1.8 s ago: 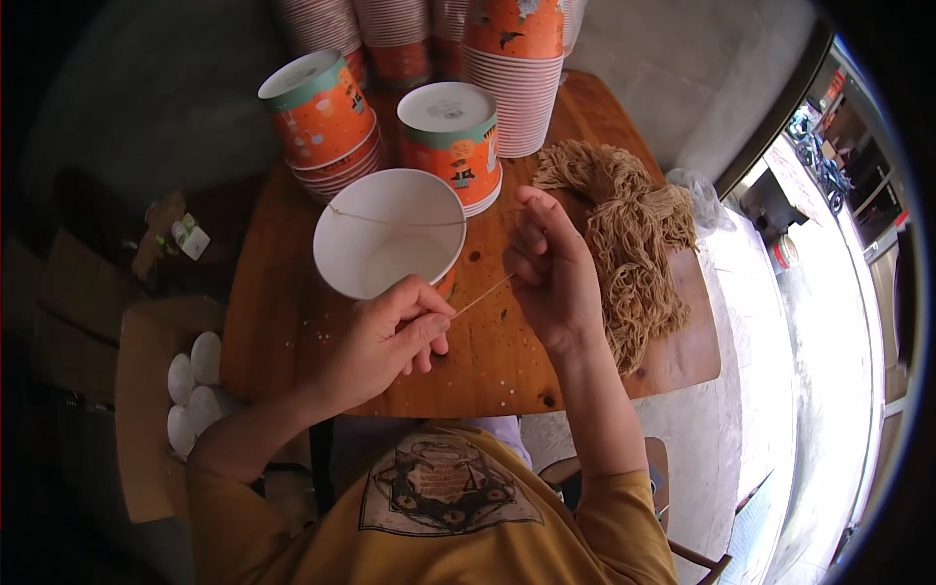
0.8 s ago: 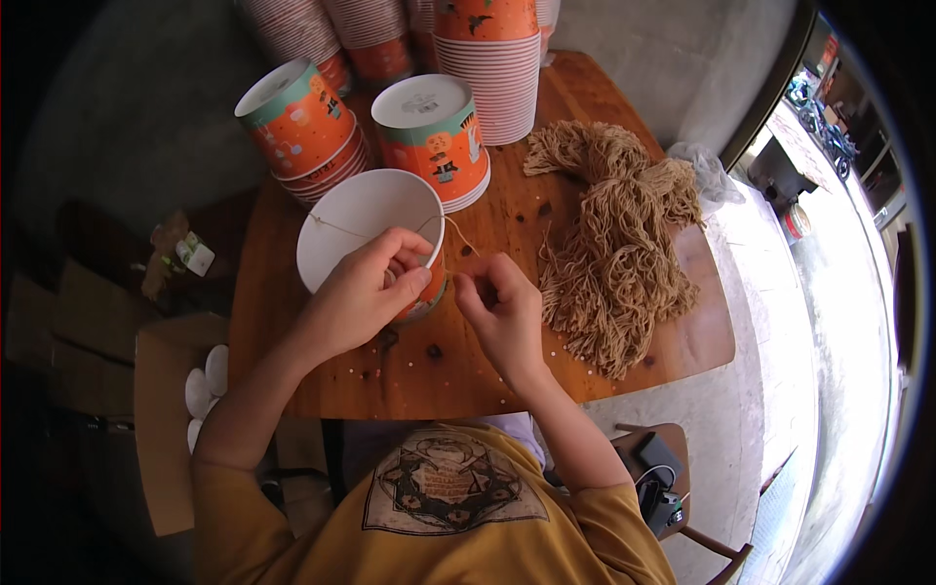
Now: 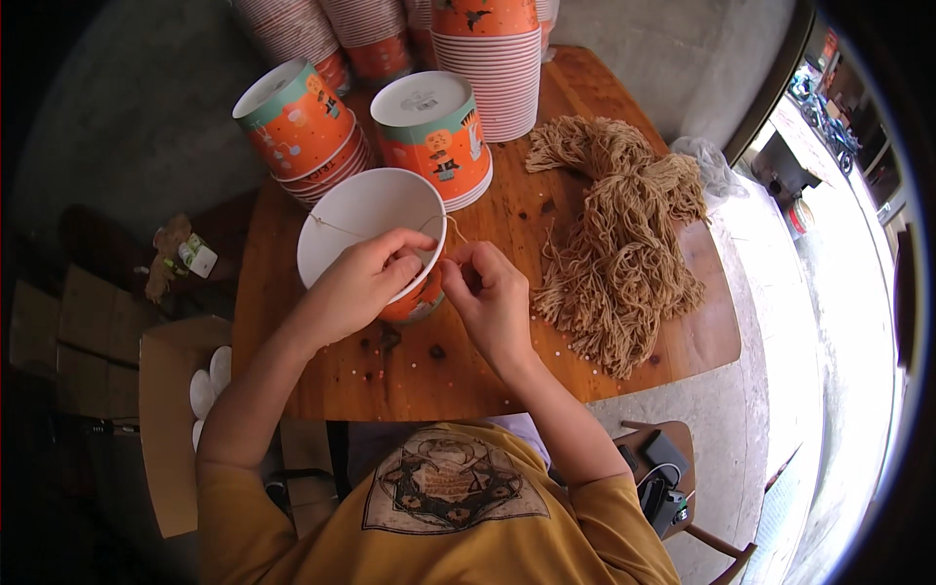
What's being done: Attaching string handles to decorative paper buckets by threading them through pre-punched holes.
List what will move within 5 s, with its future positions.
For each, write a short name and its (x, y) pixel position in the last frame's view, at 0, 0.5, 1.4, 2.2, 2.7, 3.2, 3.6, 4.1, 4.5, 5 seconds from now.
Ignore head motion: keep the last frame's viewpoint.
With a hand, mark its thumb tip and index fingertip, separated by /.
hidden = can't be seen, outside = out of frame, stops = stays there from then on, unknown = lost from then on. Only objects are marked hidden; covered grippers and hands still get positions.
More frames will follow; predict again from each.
orange paper bucket with white inside: (374, 241) (377, 241) (385, 240) (388, 240) (393, 244) stops
tan twine string: (458, 233) (461, 227) (455, 238) (461, 249) (436, 272) (454, 254) (455, 255) (456, 260) (464, 254) (466, 252)
left hand: (416, 259)/(426, 248) (414, 249)/(411, 250) (444, 240)/(448, 242) (454, 242)/(457, 254) (453, 248)/(463, 242) (449, 259)/(454, 238) (442, 256)/(442, 251) (447, 258)/(447, 252) (454, 262)/(451, 232) (455, 256)/(452, 222)
right hand: (445, 267)/(455, 266) (453, 264)/(460, 256) (459, 249)/(451, 235) (471, 269)/(479, 257) (451, 280)/(461, 271) (465, 265)/(476, 254) (462, 265)/(475, 258) (461, 270)/(474, 270) (474, 261)/(482, 260) (476, 265)/(484, 252)

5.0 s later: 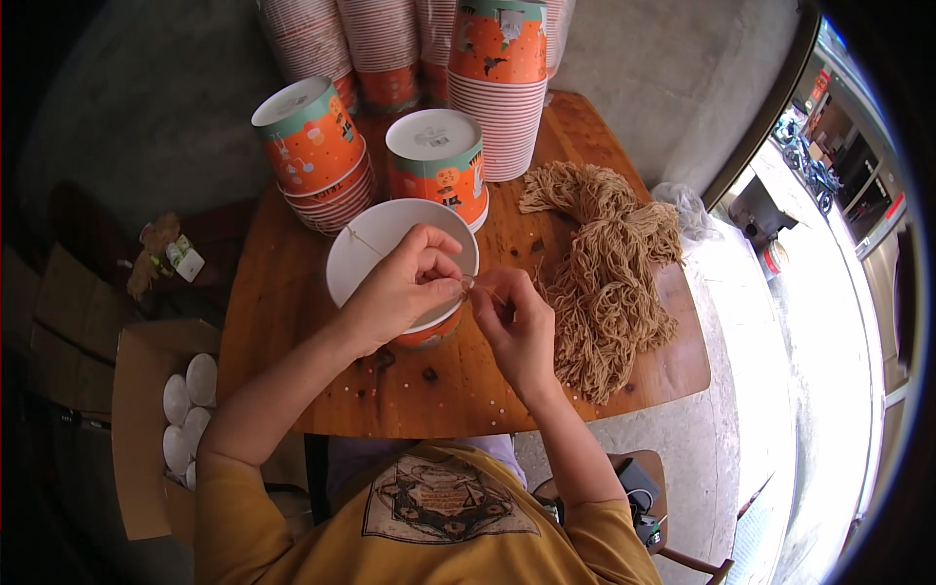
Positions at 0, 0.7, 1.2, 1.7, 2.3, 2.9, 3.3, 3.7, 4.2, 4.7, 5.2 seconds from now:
left hand: (459, 285)/(457, 254) (461, 293)/(461, 262) (454, 297)/(454, 280) (460, 283)/(461, 282) (453, 291)/(455, 284) (460, 301)/(464, 282) (459, 295)/(460, 274) (454, 294)/(458, 272) (456, 295)/(454, 288) stops
right hand: (475, 294)/(484, 284) (472, 291)/(479, 282) (472, 277)/(476, 271) (469, 275)/(468, 270) (473, 306)/(480, 289) (475, 305)/(484, 289) (476, 293)/(482, 281) (477, 297)/(483, 294) (481, 296)/(480, 291) (492, 292)/(480, 287) (477, 291)/(473, 291)

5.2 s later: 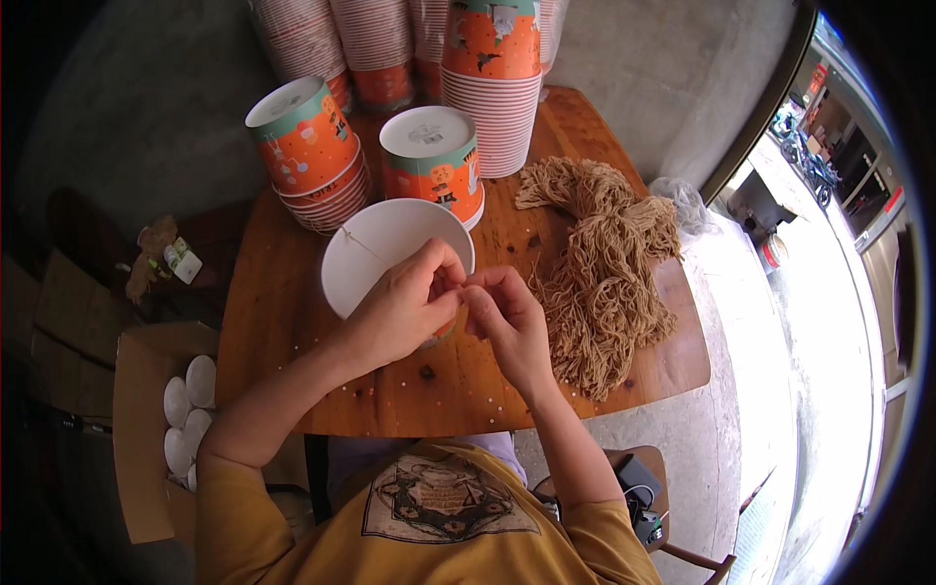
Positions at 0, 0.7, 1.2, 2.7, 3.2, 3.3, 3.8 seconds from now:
tan twine string: (464, 288) (469, 294) (464, 293) (470, 269) (472, 269) (474, 275) (464, 293)
right hand: (472, 288)/(468, 288) (479, 287)/(475, 296) (471, 319)/(483, 302) (470, 315)/(480, 303) (473, 313)/(480, 306) (472, 316)/(480, 308) (464, 311)/(472, 301)

